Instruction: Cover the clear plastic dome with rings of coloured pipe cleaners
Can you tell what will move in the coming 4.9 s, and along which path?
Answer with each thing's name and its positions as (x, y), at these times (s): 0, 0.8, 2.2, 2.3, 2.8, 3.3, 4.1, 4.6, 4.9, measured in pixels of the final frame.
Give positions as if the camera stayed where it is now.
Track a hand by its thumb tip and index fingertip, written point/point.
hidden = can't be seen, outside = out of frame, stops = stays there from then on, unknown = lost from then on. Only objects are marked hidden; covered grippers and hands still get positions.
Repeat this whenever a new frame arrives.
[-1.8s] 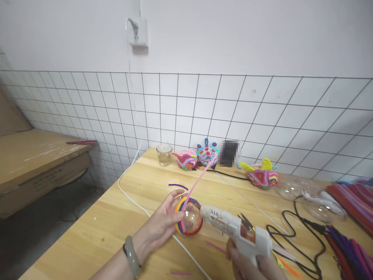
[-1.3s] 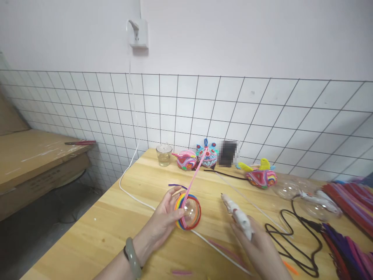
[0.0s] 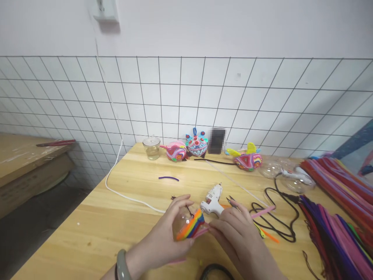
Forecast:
clear plastic dome with rainbow rings: (188, 224) (191, 226) (194, 228) (194, 227) (197, 231) stops
long pink pipe cleaner: (233, 222) (231, 230) (231, 233) (231, 232) (232, 232) (231, 232) (232, 236) (223, 234) (223, 234)
left hand: (192, 242)/(194, 204) (194, 244)/(195, 206) (199, 241)/(194, 203) (199, 240)/(195, 203) (192, 224)/(198, 204) (193, 224)/(197, 206) (191, 229)/(193, 198) (199, 239)/(201, 206) (203, 241)/(209, 214)
right hand: (213, 226)/(210, 231) (208, 225)/(210, 232) (205, 222)/(206, 233) (204, 221)/(206, 233) (204, 219)/(207, 231) (204, 220)/(209, 233) (204, 226)/(197, 211) (204, 234)/(202, 205) (203, 234)/(200, 205)

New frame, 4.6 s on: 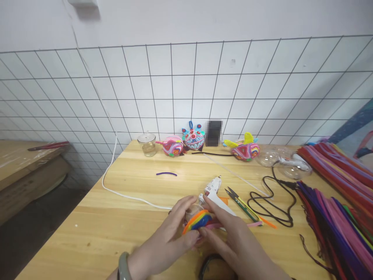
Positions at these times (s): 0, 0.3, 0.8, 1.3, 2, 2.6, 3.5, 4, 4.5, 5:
clear plastic dome with rainbow rings: (196, 222) (196, 224) (194, 226) (192, 224) (190, 216) (192, 220) (194, 227) stops
left hand: (197, 233)/(198, 200) (200, 234)/(206, 207) (201, 230)/(206, 212) (198, 226)/(200, 208) (192, 220)/(190, 200) (195, 223)/(193, 202) (193, 227)/(196, 206) (192, 229)/(195, 207) (194, 230)/(196, 208) (196, 230)/(196, 209)
right hand: (202, 227)/(200, 199) (202, 227)/(197, 199) (200, 226)/(196, 202) (206, 223)/(201, 200) (211, 230)/(204, 225) (210, 229)/(201, 224) (210, 223)/(209, 231) (209, 224)/(209, 231) (209, 224)/(208, 232) (204, 225)/(205, 233)

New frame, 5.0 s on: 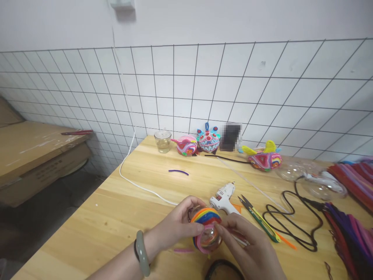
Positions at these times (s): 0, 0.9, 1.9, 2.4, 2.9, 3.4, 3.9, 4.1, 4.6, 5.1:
clear plastic dome with rainbow rings: (206, 229) (204, 231) (203, 229) (205, 234) (200, 223) (208, 234) (208, 238) (210, 236) (202, 219) (197, 204)
long pink pipe cleaner: (233, 235) (221, 233) (227, 233) (230, 233) (228, 198) (230, 200) (230, 194) (233, 194) (249, 201) (194, 162)
left hand: (211, 230)/(210, 210) (213, 243)/(208, 214) (209, 240)/(208, 208) (209, 233)/(209, 210) (199, 213)/(206, 206) (204, 226)/(207, 207) (208, 233)/(216, 224) (211, 242)/(213, 214) (208, 238)/(204, 201) (192, 205)/(197, 190)
right hand: (216, 227)/(217, 236) (214, 230)/(214, 241) (216, 231)/(212, 228) (218, 229)/(214, 228) (228, 231)/(219, 220) (213, 233)/(212, 206) (215, 238)/(209, 209) (216, 239)/(213, 207) (227, 233)/(221, 207) (231, 208)/(231, 197)

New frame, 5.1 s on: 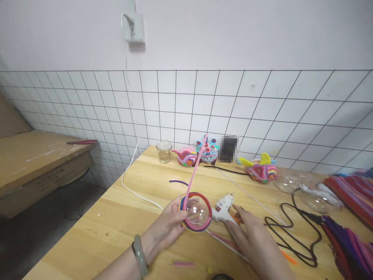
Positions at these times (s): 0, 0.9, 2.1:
white hot glue gun: (225, 211) (258, 198) (251, 217)
long pink pipe cleaner: (194, 173) (198, 176) (217, 241)
left hand: (192, 214)/(196, 199) (191, 221)/(192, 195) (194, 227)/(193, 193)
right hand: (230, 219)/(230, 208) (247, 212)/(243, 212) (235, 227)/(229, 254)

